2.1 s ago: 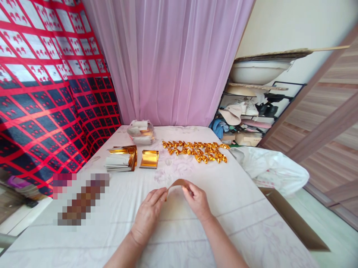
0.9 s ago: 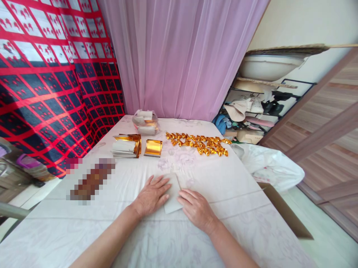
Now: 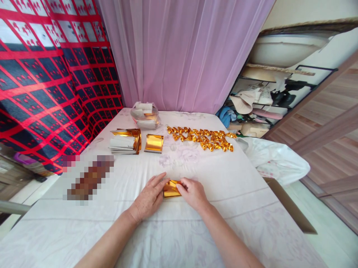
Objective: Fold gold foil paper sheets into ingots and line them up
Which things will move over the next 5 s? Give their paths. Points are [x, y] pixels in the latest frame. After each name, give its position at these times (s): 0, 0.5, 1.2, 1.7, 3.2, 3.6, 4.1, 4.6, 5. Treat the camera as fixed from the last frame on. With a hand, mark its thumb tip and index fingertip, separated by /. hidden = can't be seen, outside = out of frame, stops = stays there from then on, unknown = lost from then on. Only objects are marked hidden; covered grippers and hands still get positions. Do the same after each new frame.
gold foil paper sheet: [172, 189] [174, 189] [174, 190] [173, 179] [174, 178] [175, 179] stops
left hand: [159, 191]/[170, 179] [166, 188]/[170, 180] [167, 185]/[167, 181] [171, 170]/[168, 173] [169, 171]/[167, 175] [168, 172]/[166, 176] [165, 173]/[164, 176] [165, 173]/[165, 169] [165, 173]/[166, 174]
right hand: [178, 184]/[179, 189] [180, 184]/[179, 175] [181, 182]/[177, 177] [180, 175]/[179, 176] stops

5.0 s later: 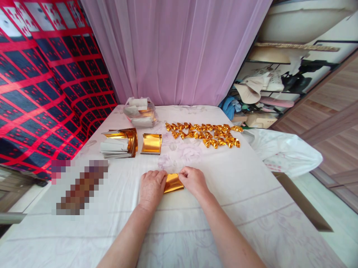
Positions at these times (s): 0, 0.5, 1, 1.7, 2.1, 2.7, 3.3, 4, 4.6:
right hand: [181, 174]/[179, 177] [181, 175]/[180, 177] [182, 175]/[181, 176] [178, 178]/[175, 179] [177, 190]/[174, 190] [174, 186]/[178, 189] [182, 188]/[183, 190] [176, 197]/[173, 181] [181, 210]/[177, 192]

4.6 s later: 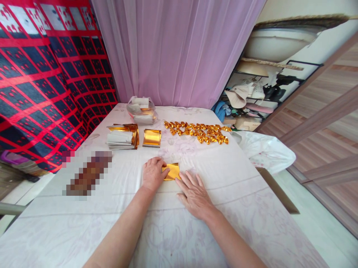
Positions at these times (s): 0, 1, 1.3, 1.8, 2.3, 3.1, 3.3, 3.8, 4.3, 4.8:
left hand: [167, 169]/[165, 166] [170, 177]/[166, 166] [167, 179]/[166, 166] [164, 180]/[166, 166] [166, 179]/[166, 166] [160, 179]/[166, 166] [164, 179]/[169, 169] [174, 193]/[176, 180] [166, 191]/[169, 180] [167, 191]/[169, 180]
right hand: [178, 194]/[174, 179] [176, 194]/[174, 179] [176, 194]/[174, 179] [176, 193]/[175, 178] [168, 196]/[166, 178] [179, 196]/[176, 180] unknown

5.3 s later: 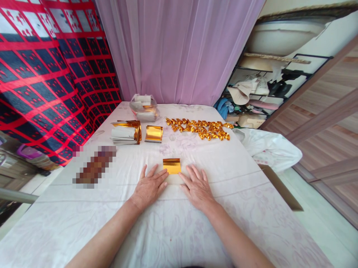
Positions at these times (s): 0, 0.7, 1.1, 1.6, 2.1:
left hand: [166, 183]/[168, 174] [174, 184]/[173, 173] [166, 185]/[168, 174] [164, 181]/[166, 175] [167, 173]/[166, 173]
right hand: [181, 184]/[178, 174] [181, 184]/[179, 174] [182, 184]/[179, 174] [182, 183]/[179, 174] [179, 175]/[175, 173]

